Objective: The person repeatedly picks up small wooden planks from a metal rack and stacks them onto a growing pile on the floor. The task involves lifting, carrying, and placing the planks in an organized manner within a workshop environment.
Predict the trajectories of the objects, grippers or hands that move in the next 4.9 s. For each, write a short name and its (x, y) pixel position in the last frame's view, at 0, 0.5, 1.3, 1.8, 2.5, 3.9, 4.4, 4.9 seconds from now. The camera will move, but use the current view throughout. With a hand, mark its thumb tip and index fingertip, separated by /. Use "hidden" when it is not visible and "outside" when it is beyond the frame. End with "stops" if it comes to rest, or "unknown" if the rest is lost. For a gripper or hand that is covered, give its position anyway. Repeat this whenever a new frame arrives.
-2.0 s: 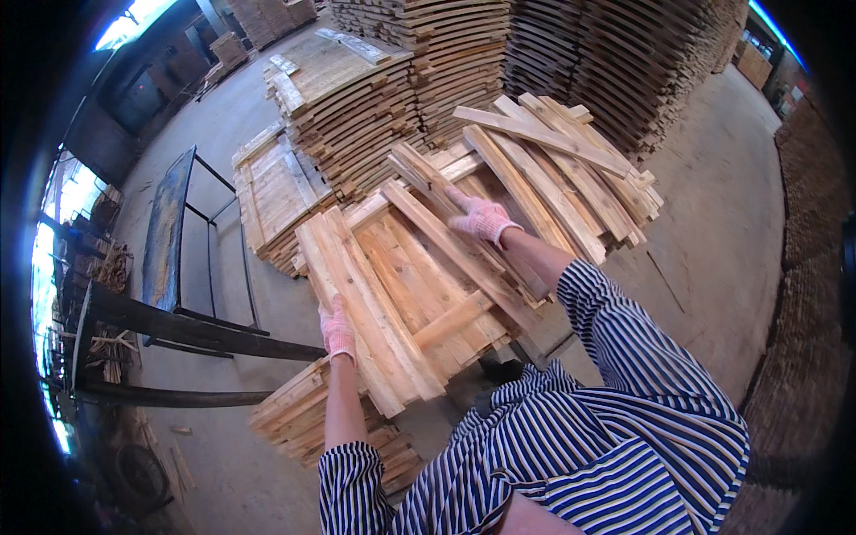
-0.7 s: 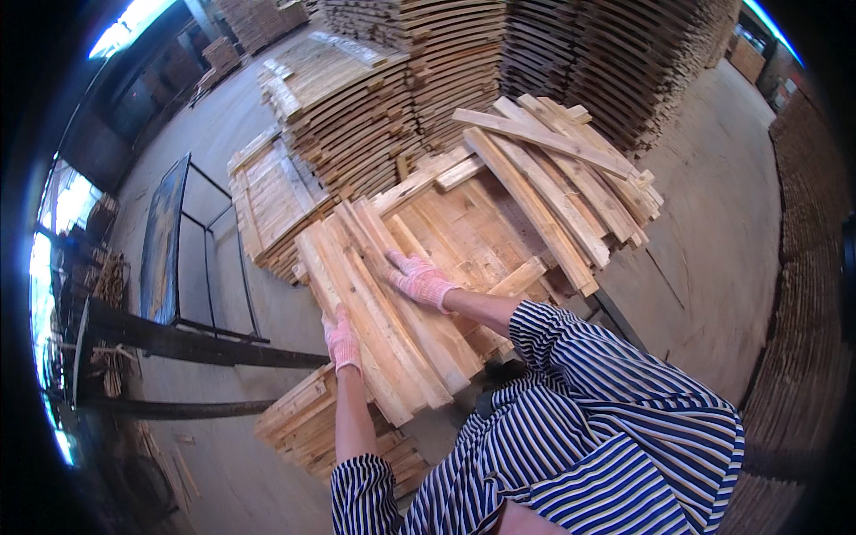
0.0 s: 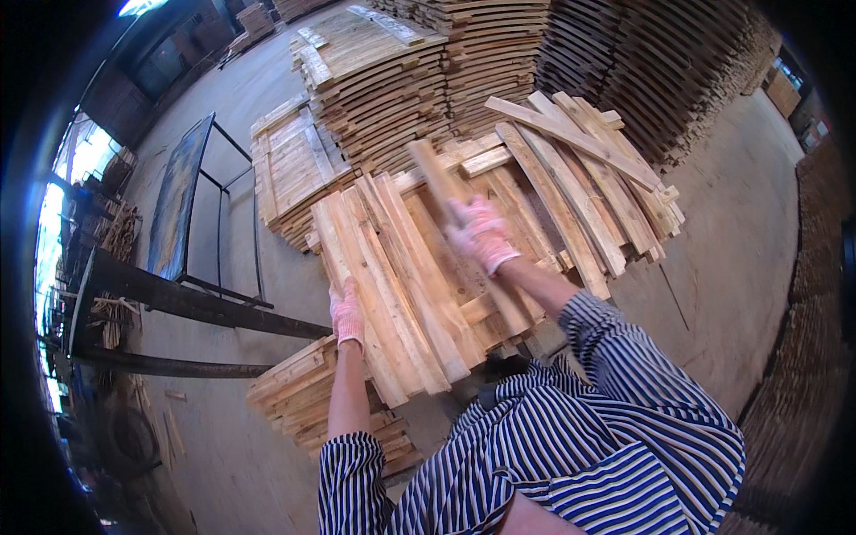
curved wooden plank: (471, 238) (432, 266) stops
flat wooden plank: (575, 138) (575, 138) (583, 132) (474, 231) (441, 260) stops
pale curved wooden plank: (558, 207) (566, 194) (586, 190) (586, 190) (533, 187) (475, 238) stops
reddish wooden plank: hidden hidden hidden hidden (581, 177) (519, 212) (498, 225) (498, 225)
yellowish wooden plank: hidden hidden hidden hidden hidden (568, 188) (577, 177) (621, 161)
right hand: (452, 228)/(453, 207) (548, 194)/(548, 177) (576, 143)/(560, 127) (455, 230)/(457, 203) (529, 213)/(538, 187) (513, 229)/(520, 204) (575, 191)/(575, 177) (625, 171)/(619, 151)

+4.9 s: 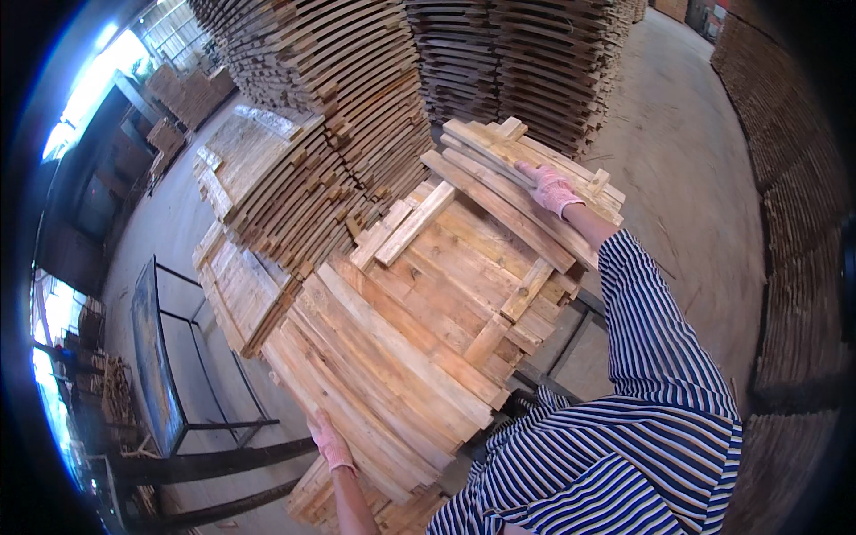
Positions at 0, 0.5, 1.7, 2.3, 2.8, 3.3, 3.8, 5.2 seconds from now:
yellowish wooden plank: (524, 181) (422, 315) (423, 317) (414, 331) stops
curved wooden plank: (500, 207) (500, 207) (500, 207) (468, 251) (528, 209) (443, 284) (424, 308) (424, 308)
curved wooden plank: hidden hidden hidden (529, 202) (529, 202) (529, 202) (528, 205) (435, 286)
left hand: (319, 410)/(311, 412) (316, 410)/(308, 411) (311, 401)/(325, 397) (302, 412)/(297, 412) (359, 330)/(316, 309) (366, 320)/(330, 311) stops
right hand: (534, 186)/(520, 168) (414, 322)/(418, 292) (411, 320)/(419, 299) (475, 260)/(467, 239) (520, 209)/(511, 195) (435, 292)/(425, 267) (522, 195)/(516, 179) (420, 281)/(417, 255)

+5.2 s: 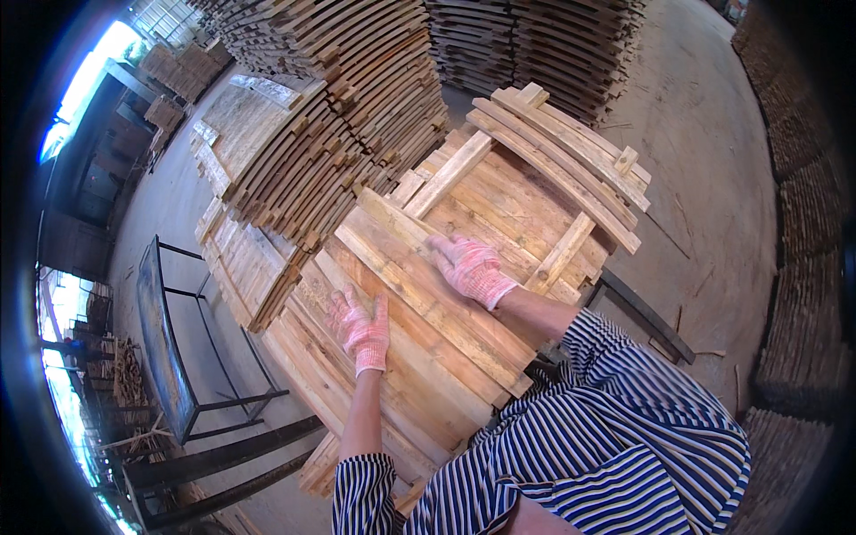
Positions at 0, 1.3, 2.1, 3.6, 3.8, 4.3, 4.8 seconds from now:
curved wooden plank: (556, 178) (529, 199) (463, 254) hidden hidden hidden hidden
curved wooden plank: (562, 160) (562, 160) (476, 221) (470, 260) (470, 260) (470, 260) hidden
curved wooden plank: (572, 146) (572, 146) (572, 146) (487, 249) stops
left hand: (383, 297)/(345, 287) (376, 302)/(340, 292) (378, 299)/(342, 288) (378, 299)/(342, 290) (369, 295)/(336, 286) (363, 281)/(336, 274) (485, 226)/(453, 204)
right hand: (435, 260)/(431, 231) (519, 195)/(507, 180) (459, 220)/(455, 195) (455, 232)/(454, 210) (469, 265)/(470, 225) (648, 417)/(658, 405) (660, 331)/(660, 320)

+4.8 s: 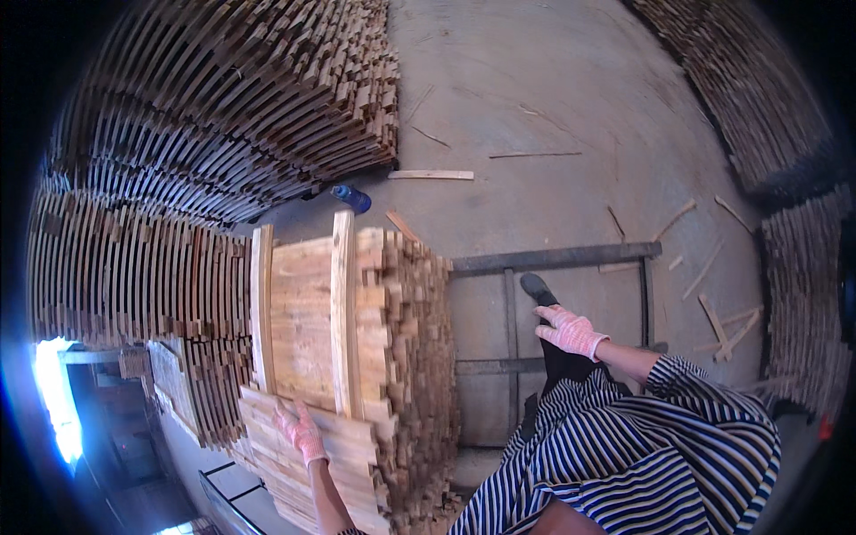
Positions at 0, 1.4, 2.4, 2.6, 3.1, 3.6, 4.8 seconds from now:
left hand: (298, 400)/(275, 399) (278, 264)/(252, 259) (289, 265)/(273, 272) (287, 265)/(274, 270) (274, 269)/(267, 282) (274, 269)/(269, 276) (364, 202)/(362, 213)
right hand: (539, 332)/(539, 310) (432, 181)/(432, 178) (298, 267)/(280, 266) (300, 269)/(281, 269) (289, 268)/(283, 270) (289, 264)/(279, 267) (428, 192)/(425, 180)

